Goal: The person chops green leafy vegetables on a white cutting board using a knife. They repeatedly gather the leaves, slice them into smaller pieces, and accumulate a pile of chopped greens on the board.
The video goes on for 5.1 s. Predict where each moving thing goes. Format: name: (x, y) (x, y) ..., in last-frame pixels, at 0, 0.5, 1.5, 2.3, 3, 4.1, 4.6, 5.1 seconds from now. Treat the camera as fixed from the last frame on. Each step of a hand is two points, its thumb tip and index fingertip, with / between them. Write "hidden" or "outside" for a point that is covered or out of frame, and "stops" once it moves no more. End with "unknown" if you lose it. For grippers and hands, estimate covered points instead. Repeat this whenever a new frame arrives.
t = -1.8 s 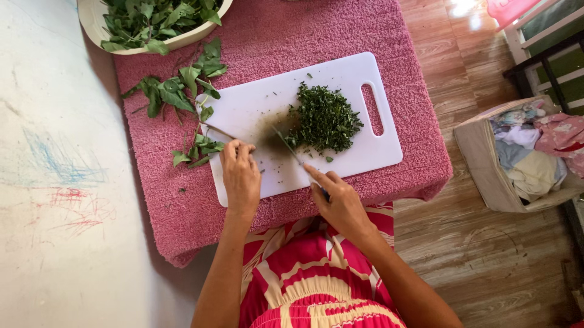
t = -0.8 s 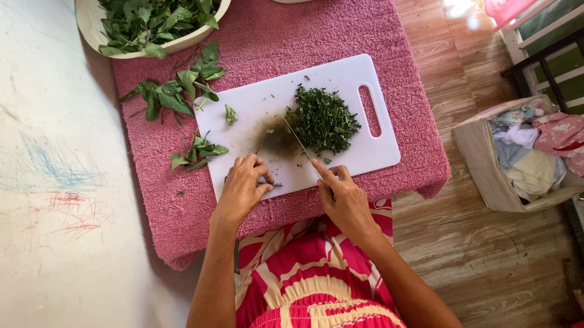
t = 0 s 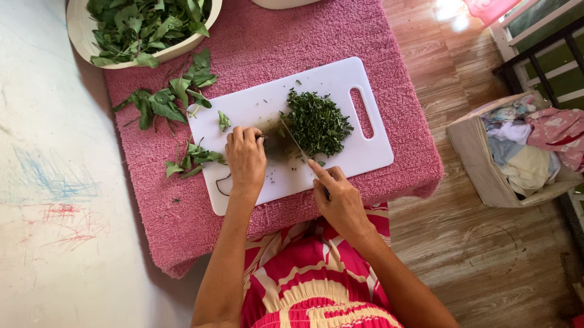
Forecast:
small kitchen knife: (304, 155) (330, 152) (299, 169) (296, 162) (293, 154) (294, 156) (300, 172) (292, 158)
bunch of leafy stems: (235, 166) (243, 164) stops
left hand: (263, 139)/(258, 135) (280, 151)/(278, 145) stops
right hand: (316, 183)/(311, 160) (335, 180)/(335, 154) (316, 200)/(308, 178) (311, 193)/(305, 170) (306, 180)/(300, 158) (306, 181)/(299, 159) (315, 203)/(308, 179) (304, 184)/(298, 162)

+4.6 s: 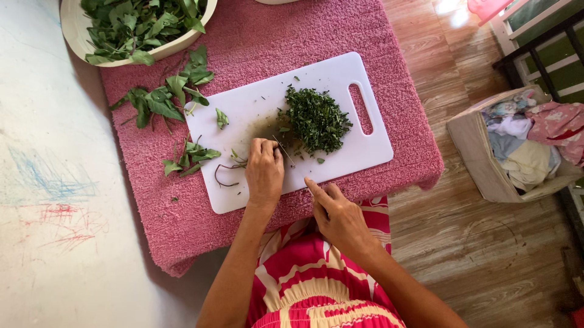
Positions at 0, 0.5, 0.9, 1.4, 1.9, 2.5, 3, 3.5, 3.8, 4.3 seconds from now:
small kitchen knife: (299, 171) (291, 158) (298, 169) (291, 161) (299, 160) (297, 169) (299, 157) (301, 170) (295, 165) (300, 167)
right hand: (315, 202)/(307, 178) (303, 183)/(297, 161) (314, 201)/(308, 176) (305, 187)/(298, 165) (312, 188)/(305, 164) (312, 199)/(304, 177) (310, 184)/(305, 161) (317, 201)/(308, 177) (309, 196)/(302, 173) (317, 199)/(309, 174)

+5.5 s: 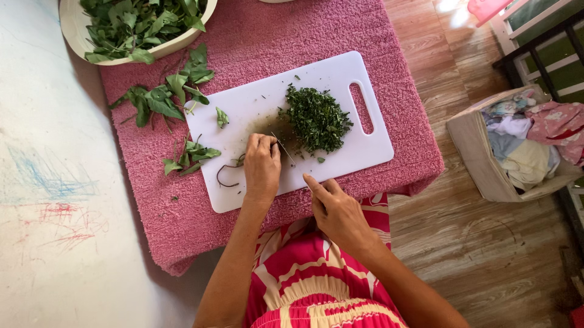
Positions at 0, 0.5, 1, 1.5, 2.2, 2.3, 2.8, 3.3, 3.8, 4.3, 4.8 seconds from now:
small kitchen knife: (297, 168) (298, 159) (294, 165) (301, 168) (291, 163) (293, 162) (295, 171) (287, 163) (300, 153) (293, 164) (289, 161)
right hand: (313, 198)/(306, 176) (312, 188)/(306, 164) (310, 196)/(302, 174) (314, 195)/(309, 171) (305, 191)/(299, 169) (307, 190)/(301, 168) (310, 201)/(303, 178) (301, 194)/(294, 167) (311, 186)/(306, 158) (309, 195)/(301, 169) (302, 190)/(296, 164)

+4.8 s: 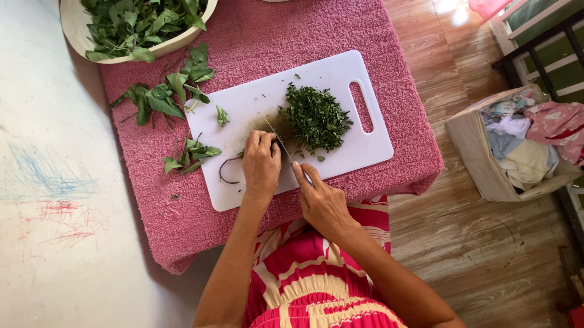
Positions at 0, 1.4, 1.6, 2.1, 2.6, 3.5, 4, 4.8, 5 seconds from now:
small kitchen knife: (291, 159) (294, 163) (295, 159) (300, 172) (293, 160) (292, 164) (298, 172) (300, 164) (306, 160)
right hand: (303, 189)/(298, 163) (307, 196)/(301, 170) (307, 189)/(301, 163) (315, 204)/(308, 178) (308, 193)/(303, 167) (305, 197)/(299, 172) (311, 202)/(305, 176) (310, 193)/(306, 168) (317, 191)/(313, 165)

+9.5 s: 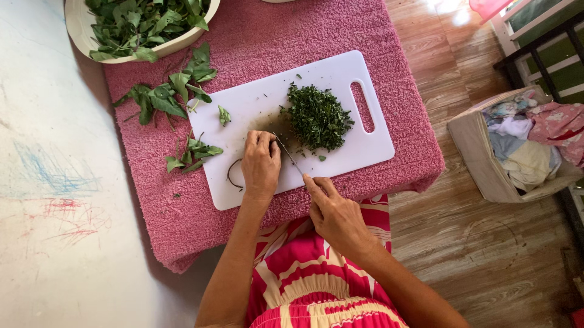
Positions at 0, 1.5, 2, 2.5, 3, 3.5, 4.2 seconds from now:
small kitchen knife: (300, 171) (292, 163) (298, 163) (294, 167) (296, 164) (291, 163) (299, 161)
right hand: (313, 201)/(307, 176) (302, 195)/(298, 170) (310, 193)/(305, 167) (304, 199)/(300, 174) (309, 195)/(303, 169) (302, 196)/(297, 171) (313, 193)/(305, 165)

